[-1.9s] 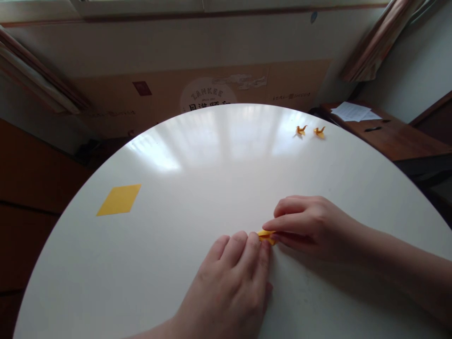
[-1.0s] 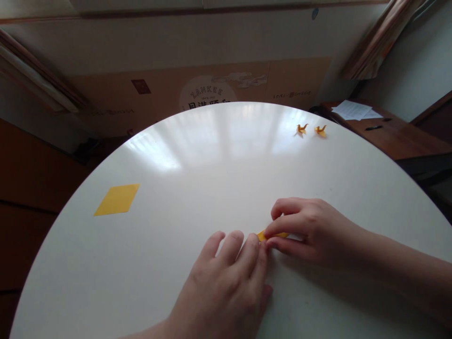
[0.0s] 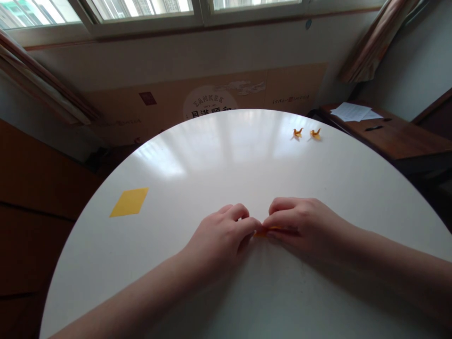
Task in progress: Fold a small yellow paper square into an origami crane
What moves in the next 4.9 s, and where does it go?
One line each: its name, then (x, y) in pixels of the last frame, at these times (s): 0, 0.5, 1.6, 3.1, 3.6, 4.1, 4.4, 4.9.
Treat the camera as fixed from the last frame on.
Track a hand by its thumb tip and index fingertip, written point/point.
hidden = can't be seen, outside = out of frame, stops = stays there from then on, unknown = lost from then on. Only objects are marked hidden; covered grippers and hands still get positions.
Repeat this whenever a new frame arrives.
partly folded yellow origami paper: (262, 231) (263, 233) (264, 223) (273, 229) (276, 229) (265, 220) (260, 222) (260, 221)
left hand: (248, 233)/(261, 234) (253, 233)/(258, 238) (263, 269)/(272, 241) (252, 221)/(257, 217) (274, 233)/(267, 217) (255, 229)/(262, 226) (254, 227)/(252, 223) (249, 224)/(244, 226)
right hand: (269, 232)/(263, 235) (269, 232)/(264, 238) (273, 224)/(266, 232) (280, 180)/(273, 182) (271, 170)/(269, 170) (279, 211)/(266, 207) (271, 225)/(256, 220) (264, 230)/(251, 225)

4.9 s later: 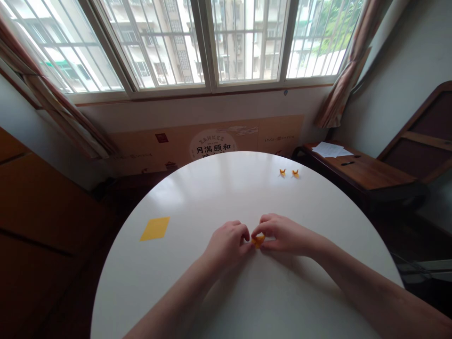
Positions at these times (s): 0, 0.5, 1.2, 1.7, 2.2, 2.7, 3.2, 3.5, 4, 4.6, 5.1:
partly folded yellow origami paper: (259, 240) (256, 228) (251, 218) (251, 219) (252, 220) (253, 223) (253, 224) (253, 222) (254, 223) (250, 223) (254, 229)
left hand: (252, 243)/(248, 245) (253, 235)/(252, 239) (253, 225)/(250, 231) (250, 224)/(250, 220) (251, 226)/(253, 224) (250, 228)/(255, 227) (251, 224)/(249, 214) (249, 220)/(248, 218) (253, 222)/(253, 226) (249, 222)/(249, 228) (256, 232)/(253, 237)
right hand: (262, 247)/(253, 244) (258, 235)/(252, 225) (251, 225)/(251, 230) (250, 227)/(248, 229) (252, 228)/(249, 232) (254, 226)/(253, 235) (255, 221)/(250, 232) (256, 220)/(250, 230) (254, 225)/(249, 230) (252, 226)/(252, 229) (255, 233)/(254, 237)

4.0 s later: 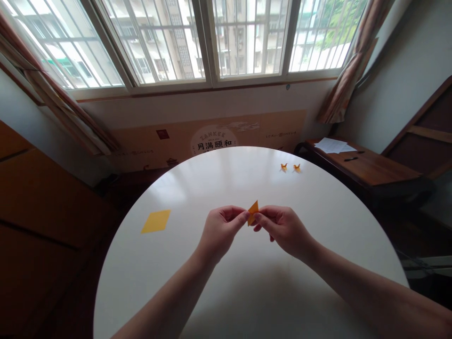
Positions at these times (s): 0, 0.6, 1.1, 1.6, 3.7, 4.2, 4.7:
left hand: (252, 212)/(252, 217) (248, 213)/(248, 219) (255, 222)/(252, 228) (257, 223)/(252, 227) (235, 210)/(239, 213) stops
right hand: (253, 216)/(248, 221) (252, 217)/(251, 220) (254, 224)/(253, 228) (256, 222)/(258, 228) unknown

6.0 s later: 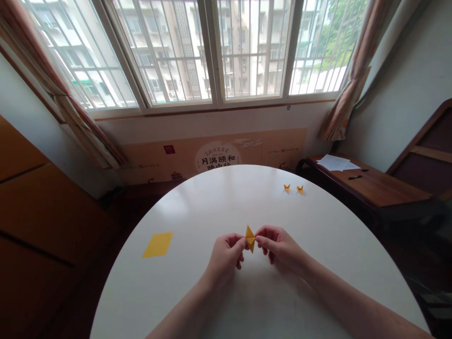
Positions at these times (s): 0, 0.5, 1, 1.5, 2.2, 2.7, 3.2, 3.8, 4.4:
partly folded yellow origami paper: (250, 238) (251, 239) (251, 241) (250, 242) (252, 242) (252, 238) (252, 241) (252, 243) (254, 249)
left hand: (249, 239)/(250, 248) (252, 242)/(252, 249) (253, 244)/(254, 248) (250, 244)/(250, 252) (255, 246)/(253, 255) (254, 246)/(252, 252) (252, 248)/(252, 254) (252, 245)/(249, 251) (253, 250)/(250, 253)
right hand: (255, 239)/(254, 242) (253, 246)/(255, 251) (252, 246)/(257, 253) (254, 246)/(255, 252) (256, 248)/(256, 251) (254, 246)/(255, 249) (253, 247)/(255, 250) (253, 247)/(254, 249) (257, 251)/(257, 256)

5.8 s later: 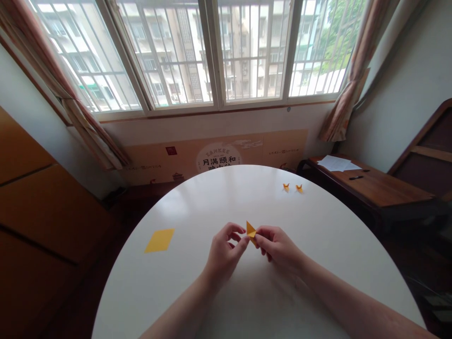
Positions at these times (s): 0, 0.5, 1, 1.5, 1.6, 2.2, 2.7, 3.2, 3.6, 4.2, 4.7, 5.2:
left hand: (249, 236)/(246, 236) (246, 236)/(244, 238) (243, 238)/(251, 237) (246, 240)/(248, 244) (245, 240)/(248, 241) (246, 240)/(255, 242) (248, 243)/(254, 239) (253, 243)/(250, 243) (251, 243)/(252, 244) (251, 244)/(253, 246) (250, 242)/(251, 245) (249, 241)/(252, 242)
right hand: (252, 237)/(255, 246) (250, 240)/(255, 251) (251, 238)/(253, 248) (252, 236)/(251, 246) (253, 235)/(251, 244) (252, 237)/(250, 247) (250, 242)/(245, 245) (251, 239)/(246, 245) (251, 238)/(248, 247) (253, 234)/(252, 249) (252, 239)/(248, 245) (254, 247)/(246, 247)

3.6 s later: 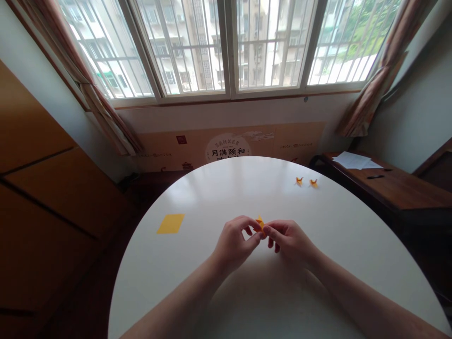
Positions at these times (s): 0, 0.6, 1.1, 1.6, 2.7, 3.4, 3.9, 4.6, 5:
partly folded yellow origami paper: (260, 225) (261, 227) (261, 227) (259, 225) (260, 225) (257, 228) (260, 227) (264, 235) (265, 231)
left hand: (262, 233)/(262, 233) (262, 233)/(264, 235) (261, 232)/(261, 234) (260, 231)/(263, 232) (259, 233)/(263, 234) (254, 232)/(255, 234) (257, 236)/(259, 234) (258, 239)/(259, 244) (261, 235)/(265, 237)
right hand: (262, 227)/(258, 236) (265, 224)/(262, 238) (264, 229)/(258, 234) (264, 237)/(256, 236) (263, 236)/(255, 237) (265, 233)/(257, 235) (264, 233)/(258, 239) (263, 227)/(264, 241) (266, 221)/(263, 237)

